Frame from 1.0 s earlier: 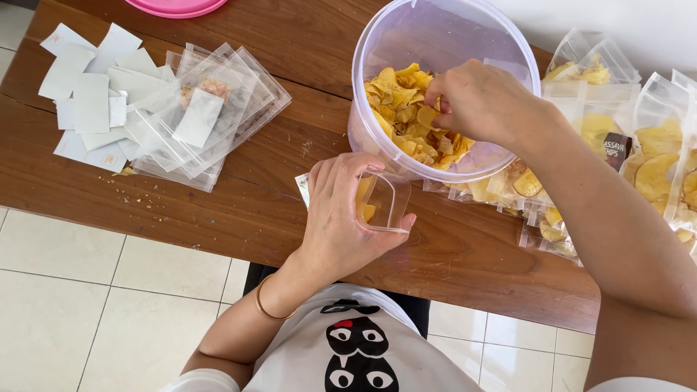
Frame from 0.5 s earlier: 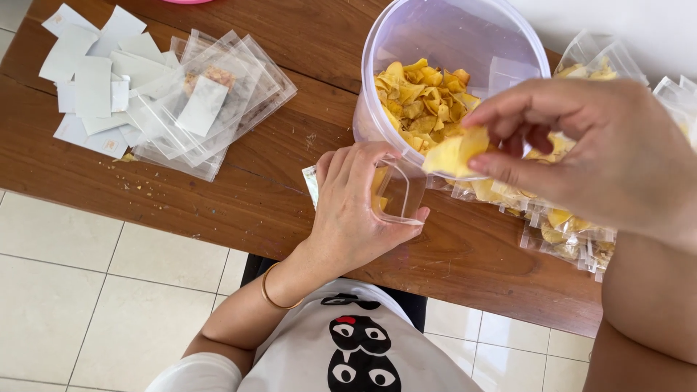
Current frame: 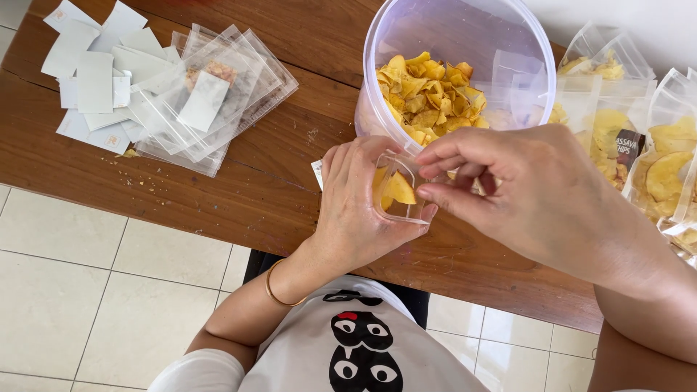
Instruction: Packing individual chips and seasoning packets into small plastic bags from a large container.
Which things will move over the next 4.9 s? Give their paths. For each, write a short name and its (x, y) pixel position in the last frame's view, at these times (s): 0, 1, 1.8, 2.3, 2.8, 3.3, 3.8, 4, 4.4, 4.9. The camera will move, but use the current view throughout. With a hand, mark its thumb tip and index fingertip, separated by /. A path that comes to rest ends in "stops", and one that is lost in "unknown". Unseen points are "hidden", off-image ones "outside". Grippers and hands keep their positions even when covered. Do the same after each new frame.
clear zip plastic bag: (388, 188) (385, 192) (389, 186) (392, 195) (390, 201) (390, 205) (382, 190) stops
pinch of yellow cassava chips: hidden hidden (477, 91) (438, 182) (428, 212) hidden hidden hidden hidden hidden
left hand: (430, 204)/(399, 154) (424, 212)/(399, 160) (435, 205)/(407, 149) (449, 205)/(407, 153) (459, 213)/(407, 161) (440, 202)/(414, 170) (419, 194)/(396, 156) (411, 203)/(393, 163) (414, 205)/(398, 163) (416, 204)/(403, 164)
right hand: (423, 195)/(417, 171) (496, 127)/(460, 112) (480, 106)/(483, 95) (448, 201)/(443, 188) (451, 229)/(444, 204) (418, 204)/(422, 209) (520, 116)/(489, 107) (475, 89)/(468, 85) (433, 120)/(466, 116) (438, 113)/(456, 111)

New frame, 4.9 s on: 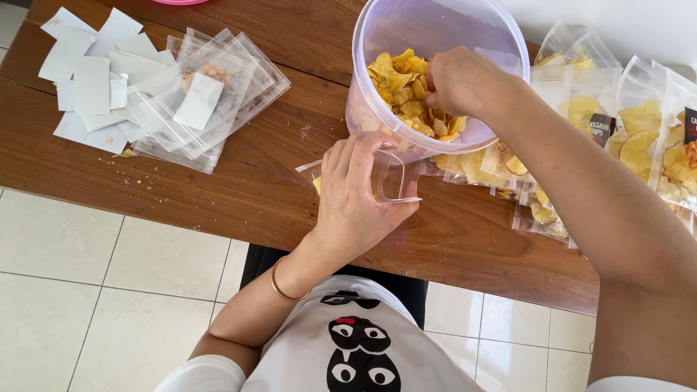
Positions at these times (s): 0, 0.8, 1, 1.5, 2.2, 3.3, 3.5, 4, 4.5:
clear zip plastic bag: (377, 176) (386, 175) (392, 177) (390, 179) (384, 180) (416, 198) (420, 206) (429, 211) (416, 211)
pinch of yellow cassava chips: hidden (461, 109) (436, 157) (411, 182) (379, 178) (412, 196) (416, 201) (421, 208) (412, 195)
left hand: (407, 187)/(393, 147) (419, 193)/(399, 138) (422, 199)/(401, 136) (425, 203)/(394, 143) (425, 195)/(390, 146) (405, 165)/(425, 162) (418, 174)/(428, 166) (428, 180)/(434, 183) (405, 160)/(424, 170)
right hand: (424, 107)/(440, 104) (472, 116)/(469, 108) (448, 170)/(441, 149) (428, 185)/(418, 175) (467, 87)/(485, 38) (459, 176)/(461, 168) (438, 193)/(439, 174) (437, 185)/(444, 172) (459, 175)/(445, 179)

